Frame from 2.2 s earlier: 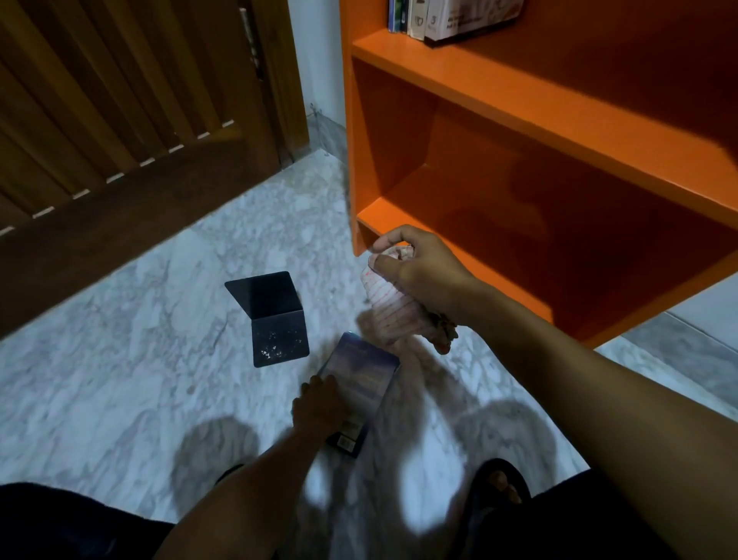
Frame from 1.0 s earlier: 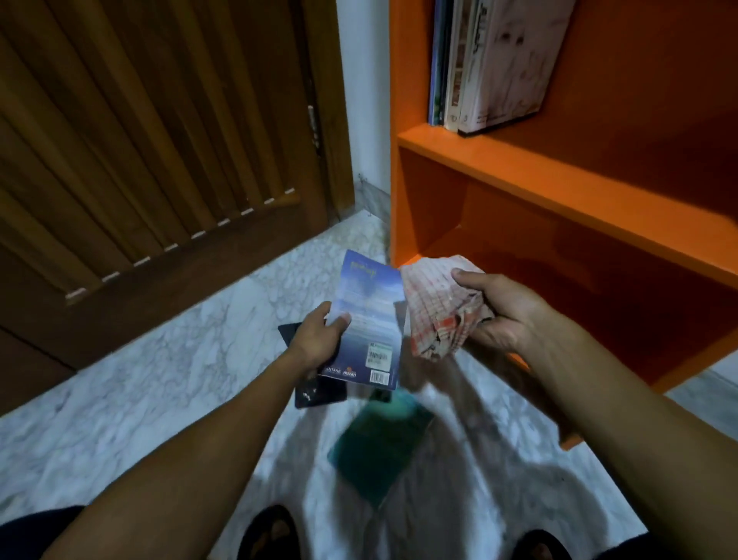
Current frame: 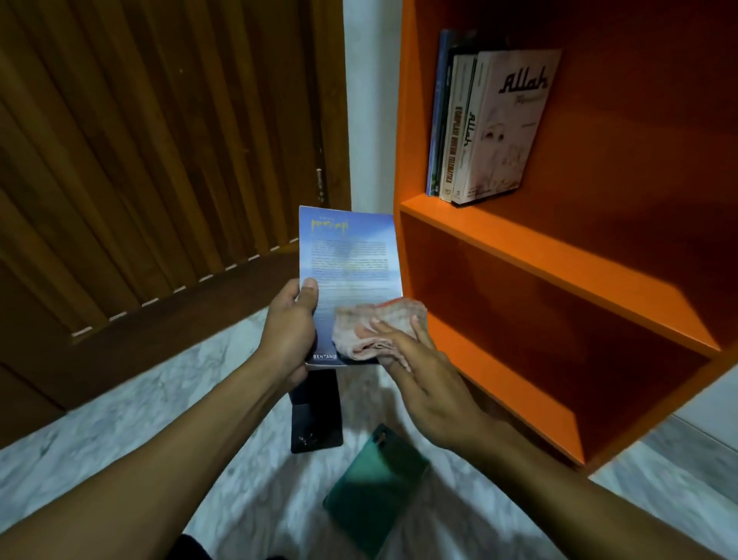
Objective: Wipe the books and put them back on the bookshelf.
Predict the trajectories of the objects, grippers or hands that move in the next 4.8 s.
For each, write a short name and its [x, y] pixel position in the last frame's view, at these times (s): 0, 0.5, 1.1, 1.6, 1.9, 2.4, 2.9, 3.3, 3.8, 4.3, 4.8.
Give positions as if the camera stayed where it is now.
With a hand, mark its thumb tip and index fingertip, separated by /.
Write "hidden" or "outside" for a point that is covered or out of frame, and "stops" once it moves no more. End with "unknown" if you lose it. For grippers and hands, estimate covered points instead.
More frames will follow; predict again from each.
blue paperback book: [349, 283] [356, 324] [328, 306] [312, 291] [361, 320] [326, 306] [385, 360] [342, 328] [338, 354] [368, 349] [297, 299]
red and white checked cloth: [378, 328] [456, 286] [349, 337] [394, 373] [390, 402] [357, 342] [447, 243] [380, 317] [413, 332] [373, 306] [376, 370]
left hand: [313, 279]/[332, 282] [318, 288]/[341, 301] [295, 295]/[328, 309] [268, 283]/[291, 281] [325, 301]/[326, 297] [321, 299]/[332, 289] [342, 293]/[362, 291] [299, 274]/[320, 278] [304, 289]/[315, 311] [356, 297]/[377, 301] [257, 271]/[268, 270]
right hand: [383, 351]/[363, 321] [485, 266]/[471, 255] [335, 353]/[319, 325] [412, 323]/[392, 327] [384, 324]/[383, 303] [352, 362]/[346, 326] [445, 252]/[429, 226] [387, 336]/[372, 318] [439, 291]/[420, 289] [372, 331]/[370, 292] [395, 331]/[374, 330]

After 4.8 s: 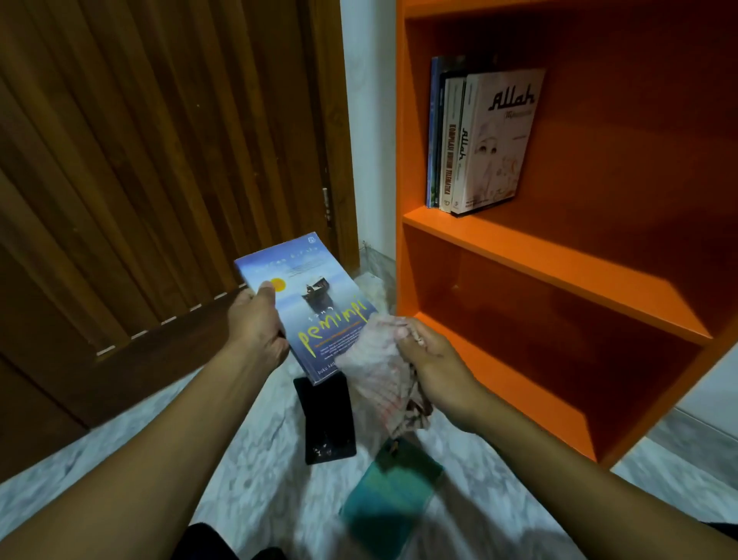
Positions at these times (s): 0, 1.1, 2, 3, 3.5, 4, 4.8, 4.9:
blue paperback book: [309, 304] [506, 151] [511, 148] [510, 157] stops
green paperback book: [391, 499] [391, 499] [391, 499] [391, 499] [400, 489] [393, 437] [403, 303] [405, 302]
red and white checked cloth: [384, 369] [556, 202] [559, 207] [447, 299] [427, 342] [439, 337] [454, 348] [458, 345]
left hand: [271, 283]/[281, 281] [484, 158]/[484, 152] [477, 183]/[471, 175] [376, 399]/[366, 395] [370, 496]/[356, 481] [372, 429]/[370, 431] [359, 307]/[368, 290] [365, 307]/[365, 276]
right hand: [400, 332]/[380, 332] [591, 170]/[576, 164] [594, 178]/[570, 180] [461, 269]/[447, 261] [434, 304]/[423, 303] [449, 298]/[435, 299] [449, 286]/[429, 273] [450, 283]/[427, 270]

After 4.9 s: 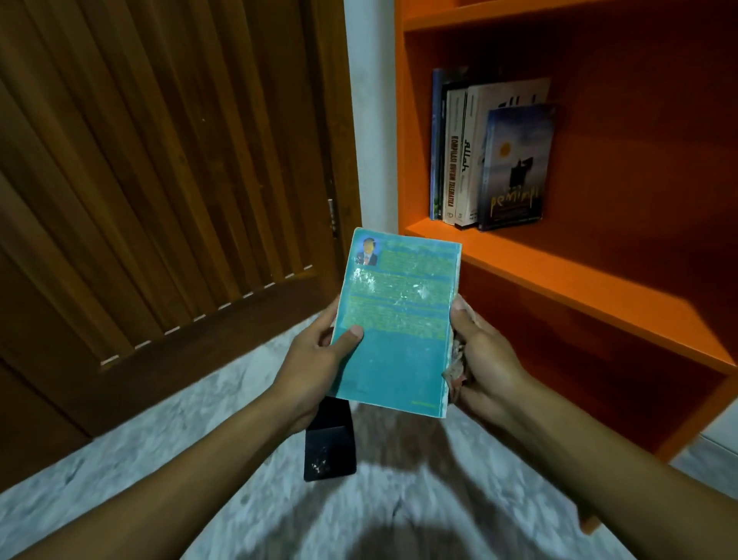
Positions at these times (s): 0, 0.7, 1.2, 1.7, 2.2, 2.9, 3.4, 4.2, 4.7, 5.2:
green paperback book: [398, 322] [405, 342] [360, 313] [398, 366] [370, 332] [372, 339] [371, 333] [422, 385] [335, 347] [413, 395]
red and white checked cloth: [457, 367] [510, 266] [391, 359] [473, 278] [379, 381] [420, 426] [398, 374] [458, 305] [380, 417] [447, 278]
left hand: [358, 325]/[359, 292] [364, 315]/[382, 314] [321, 301]/[340, 298] [372, 322]/[382, 344] [338, 319]/[359, 324] [328, 313]/[348, 319] [378, 321]/[378, 312] [392, 331]/[397, 311] [298, 308]/[307, 302] [383, 333]/[400, 325]
right hand: [449, 301]/[425, 286] [508, 264]/[507, 246] [402, 379]/[400, 361] [480, 271]/[471, 252] [372, 408]/[347, 369] [416, 344]/[415, 335] [384, 389]/[384, 360] [444, 314]/[430, 292] [388, 413]/[370, 417] [442, 284]/[430, 265]

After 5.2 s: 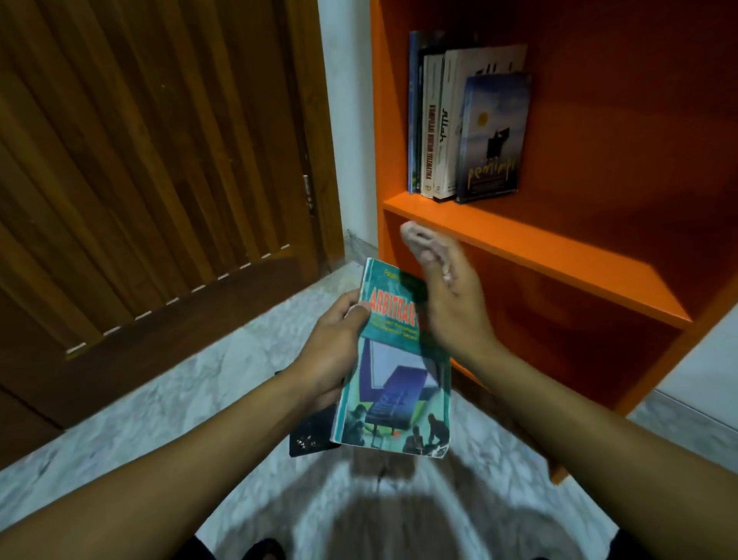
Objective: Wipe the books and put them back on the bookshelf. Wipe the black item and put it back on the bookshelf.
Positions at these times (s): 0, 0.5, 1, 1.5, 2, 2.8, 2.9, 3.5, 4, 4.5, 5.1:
green paperback book: [395, 358] [339, 304] [340, 309] [386, 279] [468, 135] [502, 133] stops
black metal bookend: [311, 434] [311, 434] [311, 434] [311, 434] [311, 434] [311, 434] [311, 434] [311, 434] [316, 381] [325, 344] [348, 288]
red and white checked cloth: [427, 246] [341, 347] [422, 381] [445, 346] [519, 232] [540, 215] [538, 217] [417, 271] [402, 324] [410, 326] [404, 292]
left hand: [364, 304]/[380, 296] [303, 279]/[316, 272] [292, 266]/[309, 258] [342, 304]/[347, 287] [430, 177]/[428, 172] [469, 177]/[463, 167] [467, 177]/[457, 169] [343, 279]/[338, 262] [295, 384]/[297, 375] [307, 339]/[310, 342] [297, 289]/[319, 283]
right hand: [422, 252]/[409, 234] [347, 352]/[329, 343] [386, 316]/[396, 308] [424, 286]/[418, 286] [535, 161]/[539, 164] [556, 153]/[557, 158] [553, 155]/[554, 160] [414, 217]/[419, 223] [392, 282]/[393, 284] [404, 292]/[395, 301] [412, 280]/[397, 281]

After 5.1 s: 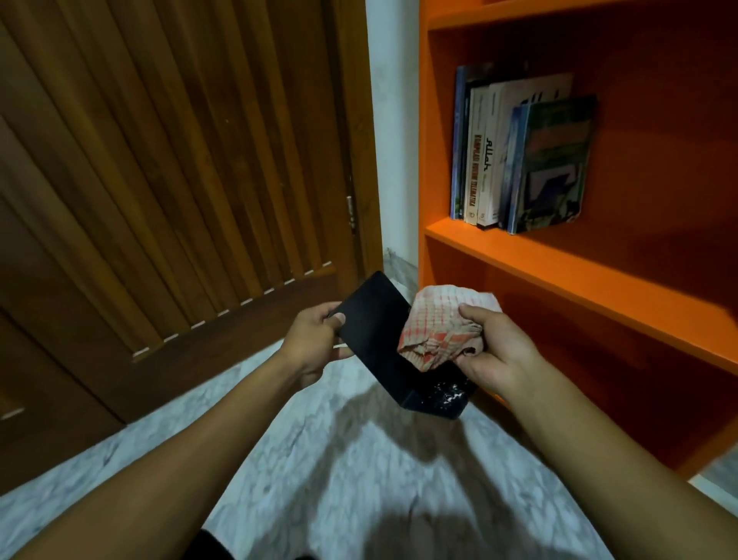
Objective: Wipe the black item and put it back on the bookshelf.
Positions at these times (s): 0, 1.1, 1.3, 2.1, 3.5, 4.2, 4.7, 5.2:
black metal bookend: [394, 352] [386, 362] [417, 357] [383, 356] [405, 366] [405, 362] [402, 349] [402, 358]
red and white checked cloth: [444, 324] [421, 322] [473, 289] [427, 342] [384, 428] [442, 377] [411, 498] [458, 469]
left hand: [339, 315]/[360, 310] [338, 295]/[357, 292] [361, 296]/[378, 291] [343, 292]/[356, 286] [364, 299]/[378, 295] [370, 292]/[382, 286] [355, 285]/[366, 276] [353, 292]/[365, 281]
right hand: [452, 313]/[437, 313] [434, 312]/[424, 304] [467, 284]/[471, 269] [446, 327]/[430, 338] [366, 452]/[357, 445] [457, 380]/[432, 363] [401, 470]/[394, 467] [444, 405]/[430, 413]

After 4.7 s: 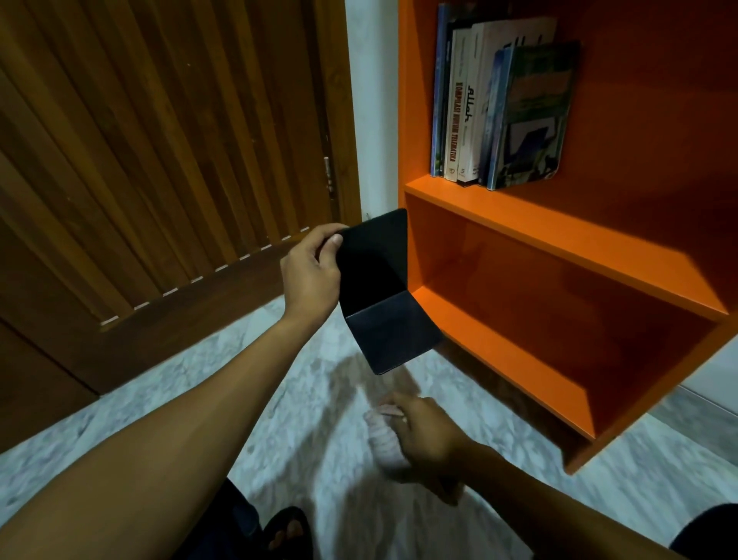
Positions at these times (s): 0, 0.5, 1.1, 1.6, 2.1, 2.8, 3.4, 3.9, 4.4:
black metal bookend: [383, 293] [383, 306] [400, 307] [367, 269] [426, 337] [369, 293] [379, 313] [352, 303] [396, 327]
red and white checked cloth: [392, 442] [436, 413] [420, 375] [436, 341] [462, 265] [404, 364] [411, 306] [405, 366] [437, 341]
left hand: [334, 236]/[345, 228] [332, 244]/[344, 233] [345, 260]/[323, 257] [323, 245]/[333, 231] [407, 280]/[429, 281] [318, 260]/[337, 261] [350, 266]/[360, 278] [304, 269]/[315, 270] [369, 280]/[390, 282]
right hand: [382, 417]/[376, 415] [424, 355]/[410, 363] [401, 359]/[398, 343] [463, 322]/[443, 333] [448, 270]/[465, 239] [416, 391]/[371, 368] [433, 346]/[384, 294] [414, 353]/[398, 338] [443, 322]/[431, 319]

